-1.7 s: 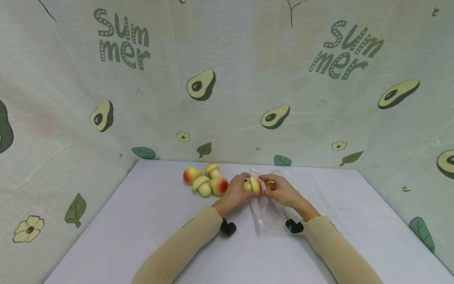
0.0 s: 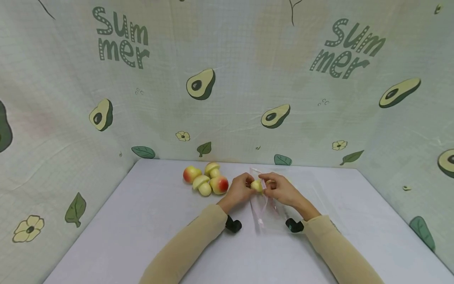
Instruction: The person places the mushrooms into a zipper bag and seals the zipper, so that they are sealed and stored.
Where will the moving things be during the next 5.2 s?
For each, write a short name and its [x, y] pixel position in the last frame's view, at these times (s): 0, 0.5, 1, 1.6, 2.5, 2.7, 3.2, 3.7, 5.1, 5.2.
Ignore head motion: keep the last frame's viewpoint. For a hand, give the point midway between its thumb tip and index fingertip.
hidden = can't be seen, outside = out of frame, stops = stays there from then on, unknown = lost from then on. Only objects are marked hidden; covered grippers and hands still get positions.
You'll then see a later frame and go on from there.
left hand: [256, 188] [254, 189] [255, 189] [253, 190] [246, 194] [244, 194] [233, 192] [219, 184] [197, 183] [197, 184]

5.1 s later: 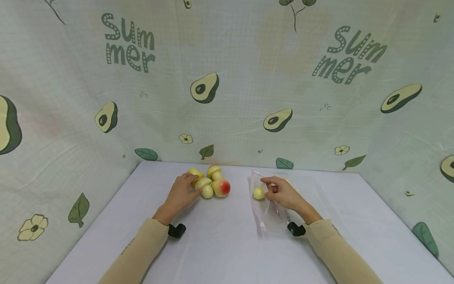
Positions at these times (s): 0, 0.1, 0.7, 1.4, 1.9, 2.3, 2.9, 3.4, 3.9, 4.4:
yellow toy mushroom with red cap: [205, 188] [205, 188] [205, 188] [206, 191] [207, 195] [208, 195] [210, 197] [213, 197] [223, 192] [238, 195]
left hand: [199, 185] [200, 186] [201, 188] [205, 189] [206, 193] [207, 195] [208, 197] [212, 195] [222, 193] [238, 196]

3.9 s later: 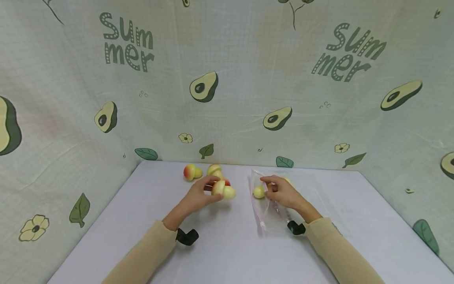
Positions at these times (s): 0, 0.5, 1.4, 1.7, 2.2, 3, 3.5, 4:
yellow toy mushroom with red cap: [223, 191] [238, 193] [244, 191] [246, 190] [251, 187] [258, 193] stops
left hand: [222, 191] [238, 194] [246, 192] [248, 190] [253, 187] [258, 194] stops

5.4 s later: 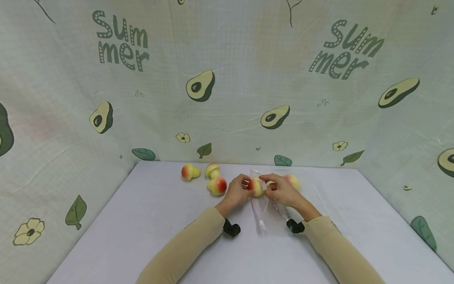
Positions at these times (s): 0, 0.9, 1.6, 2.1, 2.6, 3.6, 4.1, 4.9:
left hand: [254, 188] [256, 190] [255, 190] [251, 192] [242, 186] [218, 179] [218, 184] [220, 190]

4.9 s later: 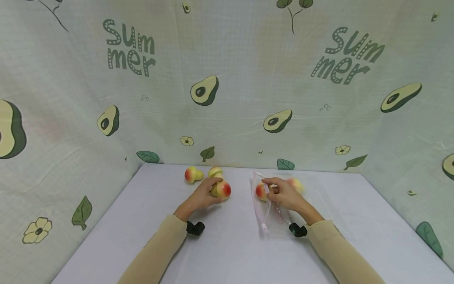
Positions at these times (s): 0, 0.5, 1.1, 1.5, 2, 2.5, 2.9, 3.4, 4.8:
yellow toy mushroom with red cap: [221, 190] [223, 193] [226, 195] [228, 196] [231, 196] [241, 198] [250, 202] [257, 204] [260, 205]
left hand: [223, 192] [224, 194] [228, 196] [229, 198] [232, 198] [243, 199] [253, 204] [261, 208] [261, 206]

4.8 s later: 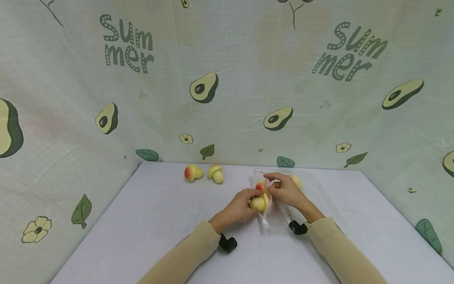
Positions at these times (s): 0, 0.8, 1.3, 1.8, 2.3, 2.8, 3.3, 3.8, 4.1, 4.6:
yellow toy mushroom with red cap: [260, 204] [262, 202] [265, 202] [269, 202] [270, 202] [272, 203] [274, 203] stops
left hand: [262, 204] [257, 204] [260, 204] [263, 205] [263, 203] [265, 203] [266, 202] [268, 201] [263, 199] [238, 184]

